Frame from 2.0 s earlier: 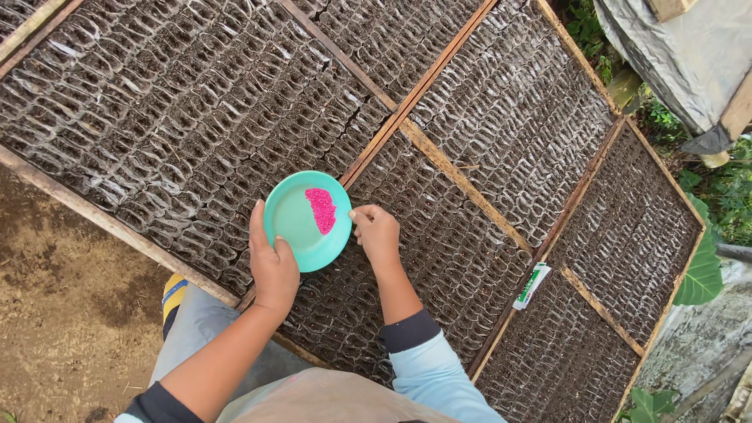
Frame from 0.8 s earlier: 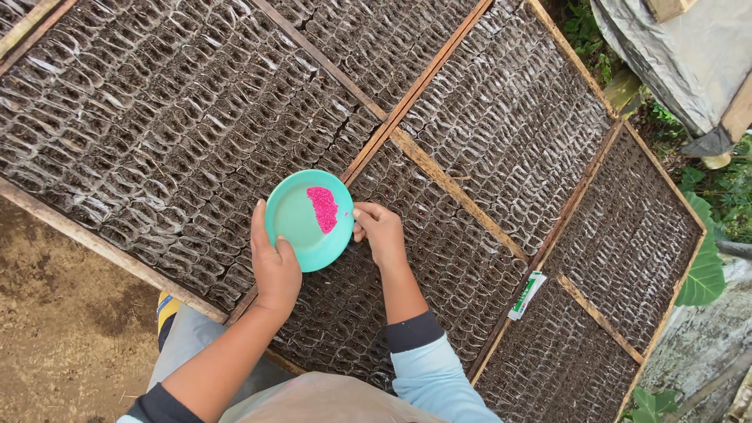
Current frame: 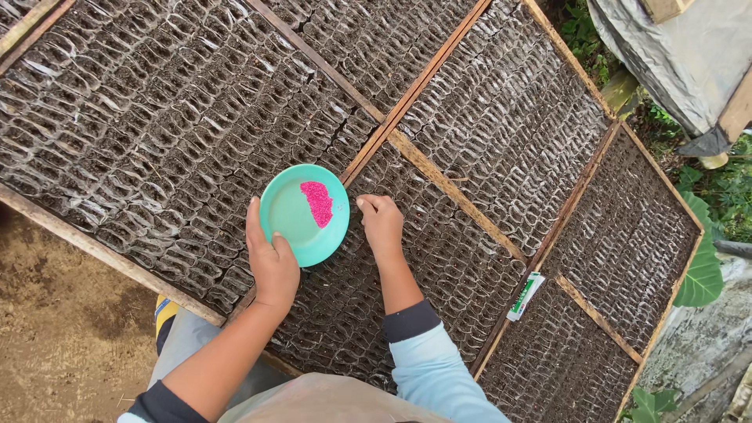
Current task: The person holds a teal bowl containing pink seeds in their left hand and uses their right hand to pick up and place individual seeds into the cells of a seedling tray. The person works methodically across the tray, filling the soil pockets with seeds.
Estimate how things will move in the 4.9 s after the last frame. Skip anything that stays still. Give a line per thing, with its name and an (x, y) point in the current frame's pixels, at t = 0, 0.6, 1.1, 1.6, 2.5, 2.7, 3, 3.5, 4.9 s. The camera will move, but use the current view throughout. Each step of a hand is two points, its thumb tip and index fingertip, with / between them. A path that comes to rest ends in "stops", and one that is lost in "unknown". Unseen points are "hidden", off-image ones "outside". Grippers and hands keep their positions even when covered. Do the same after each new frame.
teal bowl of pink seeds: (304, 215) (307, 209) (313, 204) (323, 197) (331, 182) (335, 179) (344, 177) (346, 174) (355, 163)
left hand: (270, 236)/(252, 199) (273, 230)/(254, 192) (279, 224)/(262, 188) (289, 216)/(273, 179) (299, 202)/(283, 163) (303, 200)/(287, 161) (312, 196)/(298, 158) (314, 193)/(300, 152) (323, 182)/(310, 142)
right hand: (366, 199)/(362, 197) (365, 197)/(363, 196) (373, 186)/(370, 184) (379, 177)/(376, 175) (392, 163)/(388, 160) (394, 162)/(389, 158) (370, 175)/(380, 173) (381, 173)/(383, 171) (389, 175)/(391, 169)

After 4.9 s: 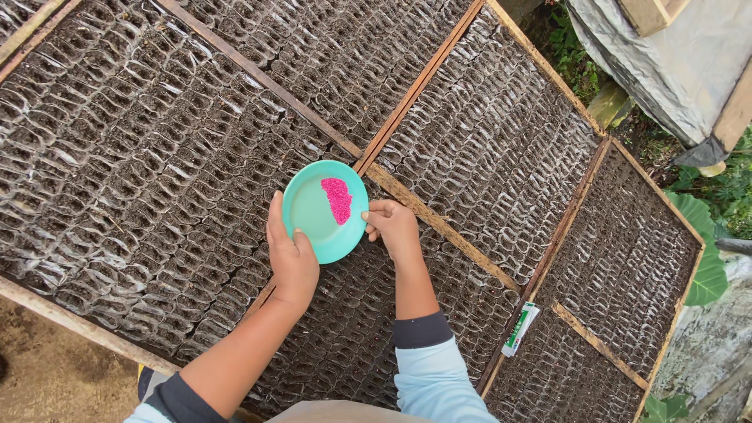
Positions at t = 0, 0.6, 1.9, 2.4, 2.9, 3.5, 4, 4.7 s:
teal bowl of pink seeds: (325, 211) (314, 198) (281, 187) (284, 197) (281, 202) (279, 202) (273, 210) (270, 218)
left hand: (292, 233)/(276, 193) (283, 224)/(261, 183) (254, 218)/(224, 177) (255, 226)/(235, 187) (252, 234)/(232, 198) (253, 231)/(233, 196) (245, 239)/(227, 205) (241, 245)/(224, 211)
right hand: (366, 216)/(369, 209) (359, 191)/(366, 188) (347, 164)/(343, 158) (328, 185)/(332, 179) (329, 192)/(329, 190) (322, 187)/(329, 184) (317, 193)/(321, 189) (316, 201)/(318, 195)

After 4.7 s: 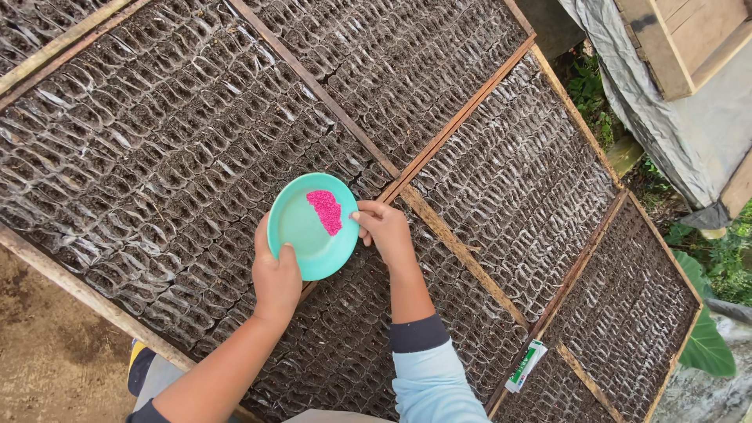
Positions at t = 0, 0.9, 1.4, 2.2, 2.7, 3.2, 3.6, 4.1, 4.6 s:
teal bowl of pink seeds: (313, 227) (306, 227) (307, 233) (287, 244) (287, 250) (271, 255) (267, 260) (256, 269) (253, 281)
left hand: (282, 250)/(270, 214) (279, 254)/(260, 222) (277, 257)/(261, 226) (258, 273)/(240, 241) (257, 277)/(240, 246) (242, 285)/(222, 253) (236, 290)/(218, 258) (224, 302)/(206, 268) (221, 315)/(198, 284)
right hand: (356, 216)/(357, 209) (362, 213)/(361, 215) (355, 223)/(356, 221) (348, 223)/(347, 220) (343, 232)/(341, 230) (349, 224)/(346, 222) (344, 229)/(338, 225) (351, 233)/(348, 228) (452, 247)/(460, 241)

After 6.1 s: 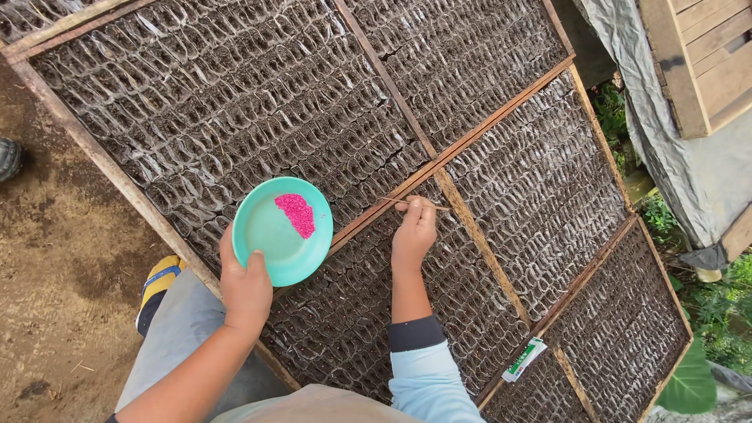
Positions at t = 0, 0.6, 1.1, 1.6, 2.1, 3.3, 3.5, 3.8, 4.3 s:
teal bowl of pink seeds: (282, 231) (284, 231) (285, 232) (288, 231) (295, 230) (303, 221) stops
left hand: (251, 254)/(233, 223) (253, 253)/(236, 222) (254, 254)/(238, 222) (258, 253)/(239, 223) (264, 251)/(248, 222) (275, 236)/(259, 209) stops
right hand: (419, 201)/(408, 202) (418, 207)/(405, 204) (415, 206)/(402, 204) (402, 203)/(393, 202) (417, 195)/(402, 197) (406, 211)/(395, 211) (406, 206)/(396, 205) (405, 210)/(397, 207) (420, 201)/(410, 200)

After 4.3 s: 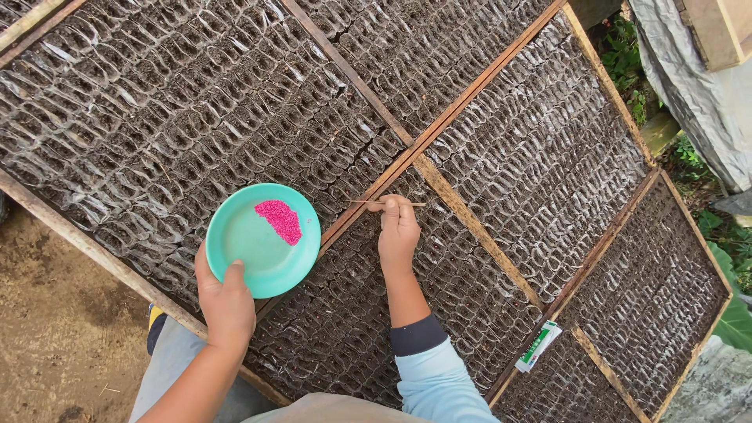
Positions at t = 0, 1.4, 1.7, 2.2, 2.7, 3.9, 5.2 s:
teal bowl of pink seeds: (263, 241) (260, 243) (259, 242) (250, 246) (248, 264) (252, 251) (231, 248)
thin wooden stick: (389, 203) (388, 204) (391, 204) (362, 215) (464, 189) (441, 163) (441, 163)
left hand: (235, 265)/(212, 239) (229, 267)/(209, 239) (228, 268)/(209, 240) (221, 271)/(201, 244) (214, 294)/(195, 263) (214, 276)/(200, 241) (194, 273)/(179, 238)
right hand: (390, 201)/(380, 201) (398, 200)/(383, 202) (401, 198)/(388, 199) (352, 224)/(345, 222) (462, 189)/(444, 188) (318, 232)/(313, 230) (322, 226)/(318, 221)

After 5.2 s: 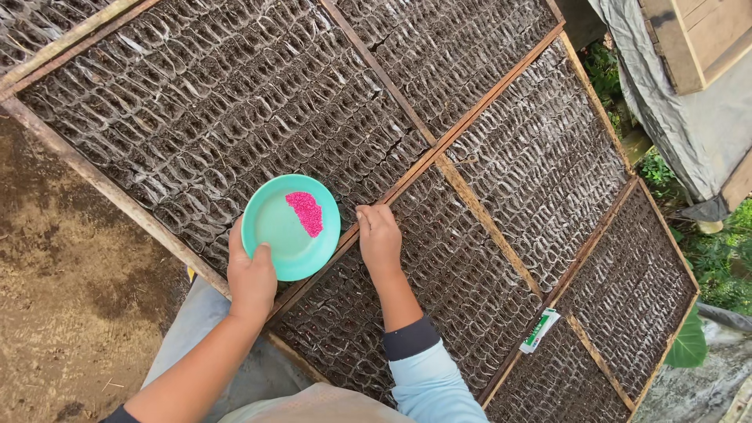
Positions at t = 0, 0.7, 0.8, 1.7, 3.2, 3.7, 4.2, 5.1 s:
teal bowl of pink seeds: (290, 227) (296, 240) (295, 240) (288, 253) (269, 268) (264, 265) (265, 269) (251, 278)
left hand: (259, 247)/(244, 216) (265, 258)/(251, 227) (265, 259)/(249, 228) (258, 274)/(243, 244) (241, 291)/(219, 263) (231, 285)/(213, 263) (224, 286)/(213, 266) (216, 302)/(200, 284)
right hand: (362, 213)/(358, 209) (341, 232)/(342, 226) (348, 232)/(344, 225) (337, 238)/(338, 238) (322, 264)/(323, 254) (322, 251)/(322, 252) (313, 258)/(318, 256) (309, 261)/(309, 260)

